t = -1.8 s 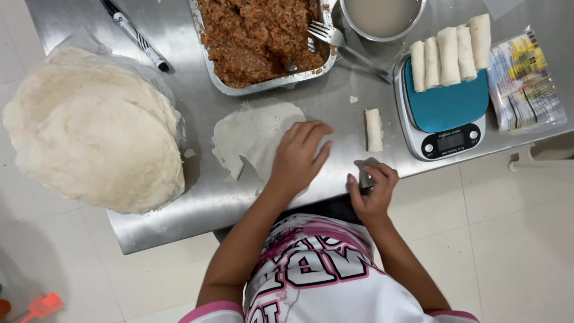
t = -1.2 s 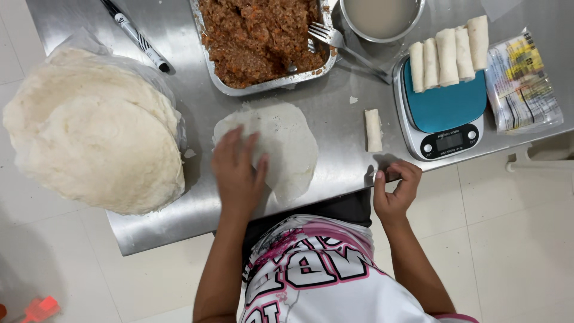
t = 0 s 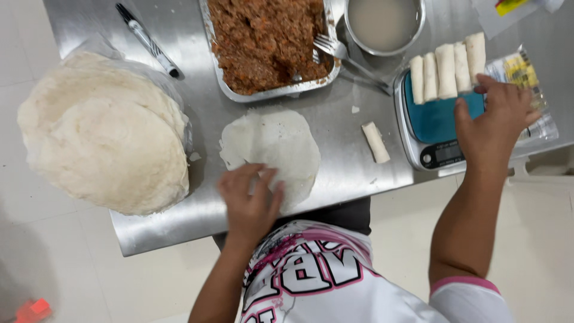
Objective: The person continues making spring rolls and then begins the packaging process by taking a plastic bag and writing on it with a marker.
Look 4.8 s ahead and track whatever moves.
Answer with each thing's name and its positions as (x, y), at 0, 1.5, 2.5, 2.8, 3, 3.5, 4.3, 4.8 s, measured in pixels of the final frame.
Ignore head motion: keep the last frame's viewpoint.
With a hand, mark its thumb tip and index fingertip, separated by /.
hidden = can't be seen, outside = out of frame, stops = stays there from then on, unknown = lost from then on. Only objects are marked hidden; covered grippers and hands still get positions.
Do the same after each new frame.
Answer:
metal fork: (350, 61) (350, 61) (350, 61) (350, 61) (350, 61) (347, 60) (325, 75) (313, 172)
left hand: (280, 181)/(272, 172) (345, 174)/(347, 150) (231, 172)/(232, 169) (283, 172)/(278, 160) (283, 173)/(282, 162) (288, 201)/(287, 187) (269, 195)/(286, 188) (283, 187)/(286, 189)
right hand: (462, 102)/(477, 81) (474, 66)/(492, 59) (474, 174)/(497, 161) (470, 169)/(490, 157) (471, 173)/(477, 164) (352, 93)/(363, 71) (357, 78)/(335, 71) (341, 177)/(325, 172)

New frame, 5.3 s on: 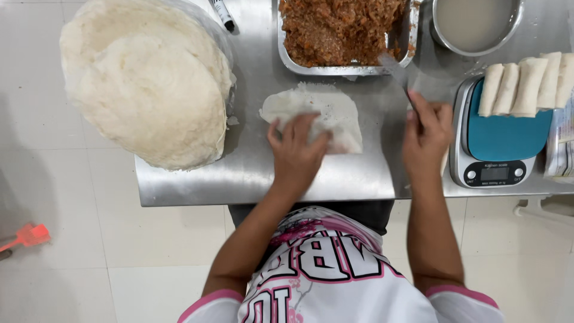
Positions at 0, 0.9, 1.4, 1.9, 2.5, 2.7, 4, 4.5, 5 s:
torn wrapper made into a spring roll: (316, 121) (321, 116) (317, 118) (321, 124) (321, 124) (319, 120) (322, 132) (321, 127) (319, 112)
left hand: (326, 136)/(327, 137) (312, 138)/(313, 133) (322, 144)/(317, 140) (319, 134)/(314, 134) (315, 145)/(317, 138) (316, 145)/(315, 142) (310, 142)/(314, 141) (307, 122)/(308, 120) (308, 118)/(314, 107)
right hand: (415, 110)/(412, 93) (337, 138)/(345, 131) (331, 141)/(328, 140) (333, 128)/(333, 122) (345, 132)/(346, 90) (317, 140)/(310, 106) (335, 141)/(334, 132) (335, 120)/(334, 115) (326, 117)/(322, 108)

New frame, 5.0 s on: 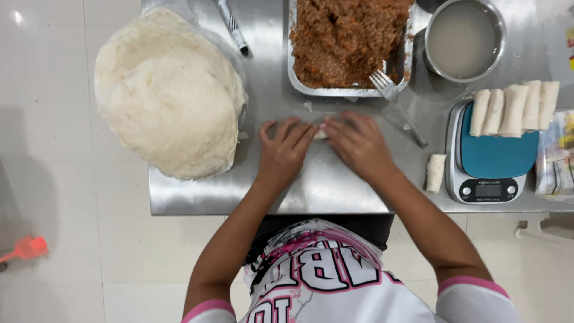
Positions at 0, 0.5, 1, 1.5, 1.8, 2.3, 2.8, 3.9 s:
torn wrapper made into a spring roll: (321, 132) (476, 156) (449, 166) (425, 174) (429, 183) (428, 182) (430, 182) (423, 180)
left hand: (312, 137)/(317, 128) (437, 171)/(449, 141) (531, 147)/(572, 74) (421, 197)/(447, 156) (435, 198)/(459, 156) (436, 196)/(458, 165) (439, 197)/(450, 167) (479, 149)/(493, 87)
right hand: (328, 137)/(324, 129) (465, 165)/(488, 152) (564, 115)/(571, 118) (524, 225)/(558, 212) (498, 225)/(550, 214) (490, 224)/(539, 201) (487, 223)/(530, 201) (519, 132)/(529, 121)

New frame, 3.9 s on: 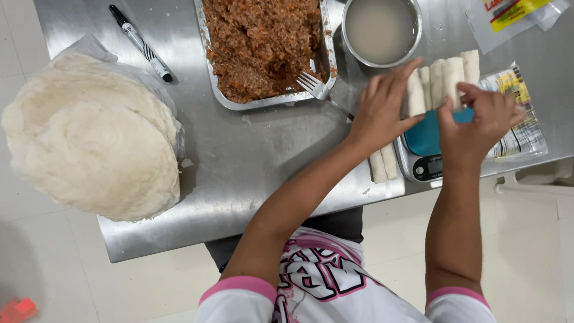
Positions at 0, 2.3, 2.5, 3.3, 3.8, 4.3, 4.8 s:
torn wrapper made into a spring roll: (377, 164) (365, 166) (364, 166) (372, 165) (374, 178) (385, 172) (465, 147)
short spring roll: (389, 160) (389, 160) (389, 160) (389, 160) (382, 169) (397, 167) (479, 142)
small stack of round wrappers: (105, 154) (105, 154) (105, 154) (105, 154) (105, 154) (111, 154) (180, 178)
left hand: (423, 123)/(418, 61) (372, 183)/(376, 138) (372, 184)/(376, 138) (370, 186)/(380, 142) (347, 181)/(369, 158) (188, 187)/(175, 172) (235, 211)/(237, 208)

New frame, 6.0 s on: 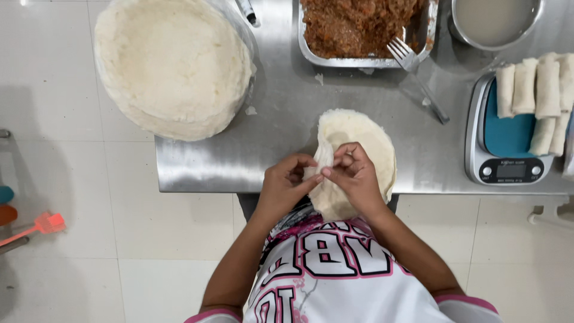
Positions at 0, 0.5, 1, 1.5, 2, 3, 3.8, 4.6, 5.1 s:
metal fork: (418, 78) (418, 78) (418, 78) (418, 78) (418, 78) (418, 78) (418, 78) (418, 54) (385, 146)
small stack of round wrappers: (355, 164) (348, 156) (263, 135) (192, 72) stops
round wrapper made into a spring roll: hidden hidden (343, 173) (379, 141) (374, 135) (347, 156) (405, 139) (351, 119) (350, 120)
thin round wrapper: hidden hidden hidden hidden hidden (331, 133) (223, 95) stops
left hand: (321, 175)/(317, 162) (310, 162)/(304, 140) (221, 111)/(214, 117) (317, 135)/(336, 127) (324, 155)/(321, 132) (303, 135)/(305, 129) (330, 146)/(303, 96) (334, 161)/(341, 167) (354, 159)/(352, 165)
right hand: (326, 167)/(341, 153) (354, 166)/(368, 153) (394, 176)/(387, 179) (352, 148)/(355, 114) (333, 162)/(345, 136) (387, 168)/(380, 159) (402, 148)/(414, 105) (455, 73)/(427, 59) (422, 152)/(408, 144)

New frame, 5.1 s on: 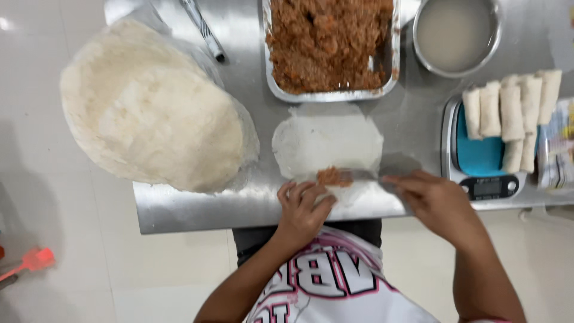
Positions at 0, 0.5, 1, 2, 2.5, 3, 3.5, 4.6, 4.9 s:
metal fork: (363, 176) (401, 77) (384, 91) (396, 107) stops
round wrapper made into a spring roll: (327, 151) (327, 151) (331, 150) (328, 144) (335, 142) (340, 143) (340, 140) (334, 160) (335, 167)
left hand: (334, 192)/(332, 198) (331, 199)/(331, 201) (335, 188)/(334, 190) (318, 173)/(321, 167) (330, 165)/(328, 158) (328, 127)/(328, 129) (326, 148)/(332, 141) (324, 129)/(331, 119) (339, 175)/(337, 152)
right hand: (400, 180)/(386, 173) (429, 115)/(415, 93) (412, 128)/(398, 109) (339, 169)/(335, 167) (342, 163)/(343, 157) (359, 135)/(360, 127) (331, 154)/(339, 121) (348, 140)/(352, 143) (345, 169)/(341, 161)

